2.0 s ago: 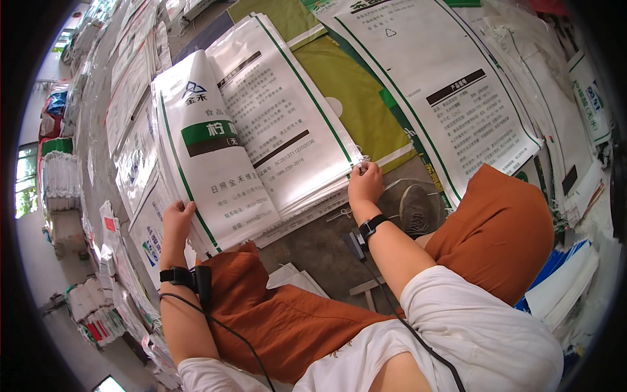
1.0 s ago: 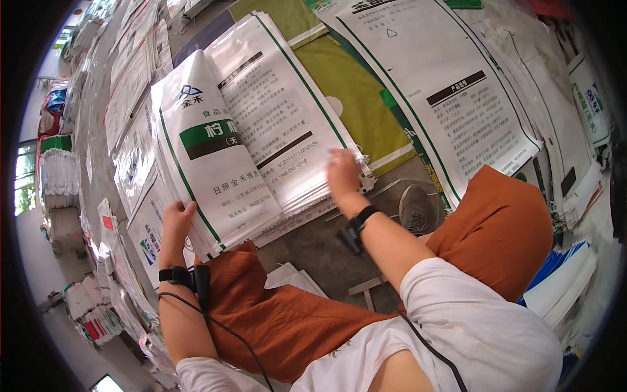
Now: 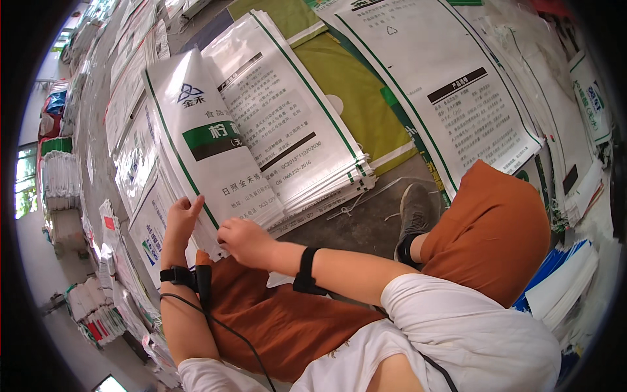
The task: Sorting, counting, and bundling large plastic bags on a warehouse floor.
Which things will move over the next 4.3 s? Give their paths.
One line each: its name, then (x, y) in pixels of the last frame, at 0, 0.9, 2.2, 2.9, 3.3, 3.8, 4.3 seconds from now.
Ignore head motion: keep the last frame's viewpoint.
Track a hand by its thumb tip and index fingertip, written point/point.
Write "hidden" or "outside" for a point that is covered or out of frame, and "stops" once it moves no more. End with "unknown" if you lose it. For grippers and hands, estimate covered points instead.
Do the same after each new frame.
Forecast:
left hand: (198, 200)/(197, 209) (197, 200)/(193, 209) (199, 194)/(197, 196) (199, 202)/(194, 204) stops
right hand: (226, 241)/(224, 237) (253, 199)/(250, 195) (312, 157)/(316, 157) (320, 172)/(319, 166) (323, 165)/(326, 160) (267, 200)/(268, 199) (352, 162)/(356, 151)

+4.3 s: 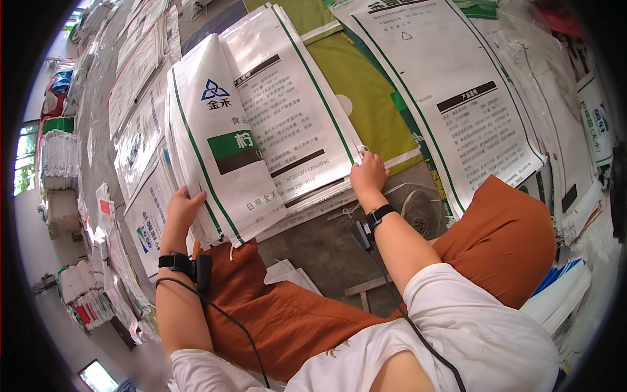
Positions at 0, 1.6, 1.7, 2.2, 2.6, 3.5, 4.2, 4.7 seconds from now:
bundle of white plastic bags with green stripes: (238, 147) (233, 132) (235, 136) (237, 142) (238, 143) (233, 147) (235, 150) (240, 149)
left hand: (203, 196)/(199, 193) (209, 188)/(201, 192) (213, 184)/(206, 187) (201, 190)/(197, 193) (204, 188)/(199, 193) stops
right hand: (358, 164)/(364, 153) (242, 194)/(239, 189) (222, 214)/(221, 211) (367, 162)/(366, 155) (313, 158)/(316, 157) (265, 200)/(266, 192) (239, 202)/(244, 204) (357, 165)/(366, 161)

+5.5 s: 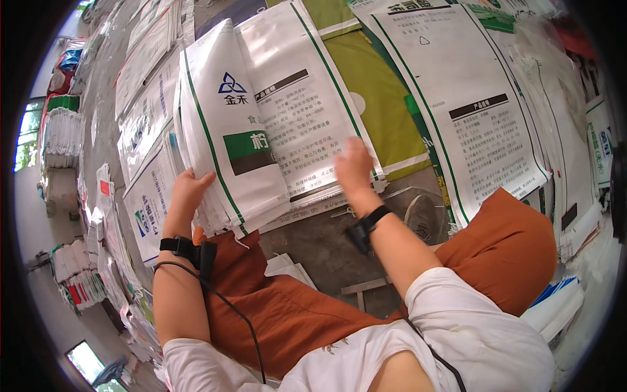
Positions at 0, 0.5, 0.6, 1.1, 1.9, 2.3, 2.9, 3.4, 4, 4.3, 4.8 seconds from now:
bundle of white plastic bags with green stripes: (245, 139) (244, 140) (243, 139) (240, 143) (246, 147) (246, 148) (244, 139) (248, 138) (241, 135) (242, 131) (251, 124)
left hand: (209, 177)/(203, 177) (213, 175)/(205, 175) (213, 175)/(204, 175) (214, 174)/(205, 175) (211, 178)/(205, 176) (211, 178)/(206, 176) (217, 177)/(209, 173) (218, 177)/(211, 173) (214, 172)/(206, 170) (221, 176)/(189, 149) (211, 166)/(179, 146)
right hand: (334, 159)/(342, 150) (360, 146)/(367, 145) (367, 156)/(374, 155) (316, 158)/(318, 154) (367, 170)/(368, 167) (359, 163)/(362, 165) (258, 206)/(260, 204) (358, 172)/(363, 168) (261, 192)/(261, 189) (247, 216)/(246, 213) (241, 210)/(242, 207)

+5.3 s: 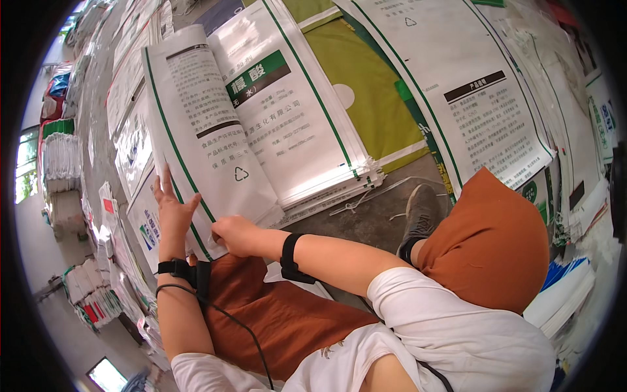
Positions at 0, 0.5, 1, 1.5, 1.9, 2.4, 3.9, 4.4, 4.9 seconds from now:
left hand: (190, 195)/(160, 167) (207, 214)/(203, 200) (211, 213)/(209, 202) (202, 197)/(195, 197) (217, 200)/(212, 204) (216, 201)/(210, 204) (222, 197)/(215, 198) (222, 197)/(214, 197) (202, 208)/(196, 207)
right hand: (221, 241)/(220, 239) (353, 166)/(352, 162) (351, 164)/(357, 162) (240, 228)/(240, 225) (302, 176)/(300, 175) (361, 164)/(363, 161) (321, 169)/(326, 157) (301, 167)/(304, 162) (278, 240)/(268, 200)

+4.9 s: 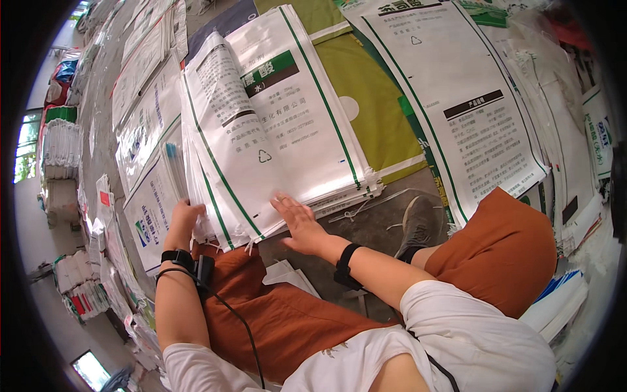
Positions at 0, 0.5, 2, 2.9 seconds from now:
bundle of white plastic bags with green stripes: (240, 147) (276, 123) (254, 110) hidden
left hand: (209, 205)/(202, 204) (306, 172)/(306, 168) (228, 283)/(230, 278) (179, 310)/(151, 286)
right hand: (282, 241)/(275, 201) (300, 194)/(309, 176) (307, 90)/(316, 76) unknown

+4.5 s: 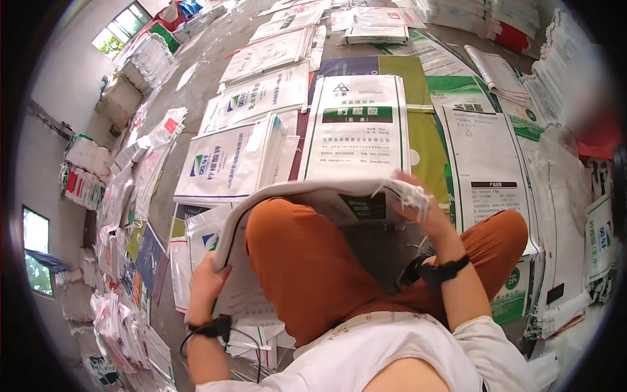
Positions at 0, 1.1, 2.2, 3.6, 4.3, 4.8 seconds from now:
bundle of white plastic bags with green stripes: (323, 196) (334, 188) (387, 201) (397, 211) stops
left hand: (219, 263)/(209, 256) (210, 269)/(204, 264) (373, 191)/(375, 158) (403, 196)/(422, 183) (407, 204)/(420, 192) (409, 198)/(414, 190)
right hand: (404, 194)/(405, 174) (414, 199)/(413, 173) (411, 195)/(412, 178) (427, 217)/(429, 211) (424, 209)/(428, 206) (428, 217)/(430, 211)

